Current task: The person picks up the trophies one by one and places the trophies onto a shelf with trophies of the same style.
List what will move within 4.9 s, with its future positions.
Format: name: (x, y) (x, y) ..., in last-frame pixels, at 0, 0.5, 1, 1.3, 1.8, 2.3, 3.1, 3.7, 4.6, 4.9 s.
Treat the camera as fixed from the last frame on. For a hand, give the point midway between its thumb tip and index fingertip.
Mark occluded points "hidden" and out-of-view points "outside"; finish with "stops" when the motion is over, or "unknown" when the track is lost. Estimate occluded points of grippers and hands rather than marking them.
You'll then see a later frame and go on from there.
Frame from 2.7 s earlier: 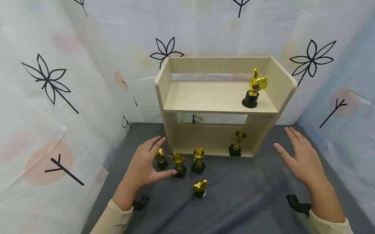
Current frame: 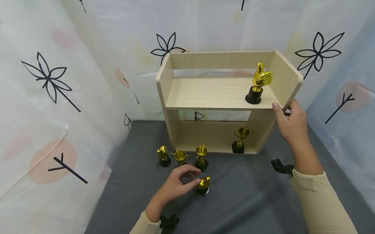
left hand: (199, 178) (200, 180) (204, 177) (205, 177) (208, 179) (206, 180) (207, 182) (207, 185) stops

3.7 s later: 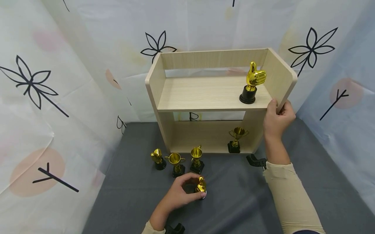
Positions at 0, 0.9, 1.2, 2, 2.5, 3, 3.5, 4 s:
gold thumbs-up trophy with black base: (201, 187) (201, 187) (201, 188) (201, 187) (201, 184) (202, 183) (202, 180) (201, 177)
left hand: (203, 188) (202, 188) (202, 188) (203, 187) (203, 185) (204, 183) (203, 180) (202, 176)

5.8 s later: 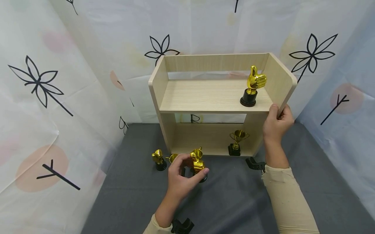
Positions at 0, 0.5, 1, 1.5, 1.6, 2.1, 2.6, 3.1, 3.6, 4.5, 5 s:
gold thumbs-up trophy with black base: (199, 168) (199, 165) (199, 163) (200, 161) (200, 161) (201, 158) (201, 154) (201, 149) (200, 147) (200, 139) (202, 133)
left hand: (201, 165) (201, 163) (202, 161) (203, 159) (204, 159) (204, 156) (204, 152) (205, 148) (204, 147) (204, 137) (204, 129)

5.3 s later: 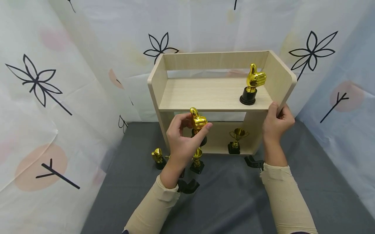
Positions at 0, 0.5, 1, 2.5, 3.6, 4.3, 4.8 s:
gold thumbs-up trophy with black base: (199, 126) (199, 120) (201, 113) (193, 89) (179, 84) stops
left hand: (202, 122) (203, 115) (204, 107) (197, 82) (181, 78) (180, 79) (179, 83)

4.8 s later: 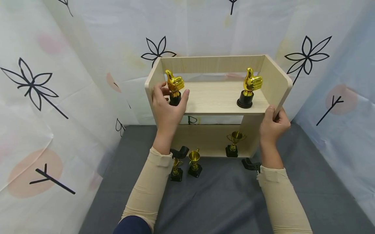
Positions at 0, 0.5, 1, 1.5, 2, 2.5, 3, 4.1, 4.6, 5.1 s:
left hand: (176, 87) (175, 92) (175, 97) (174, 104) (174, 108) (173, 114) (174, 120) (158, 132) (154, 137) (154, 142)

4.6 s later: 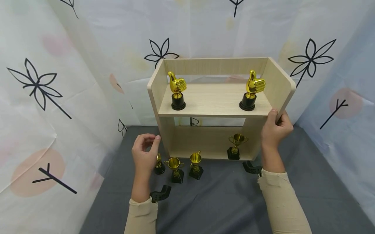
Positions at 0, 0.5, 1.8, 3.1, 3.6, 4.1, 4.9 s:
left hand: (156, 138) (156, 143) (156, 153) (156, 156) (157, 156) (156, 159) (156, 159)

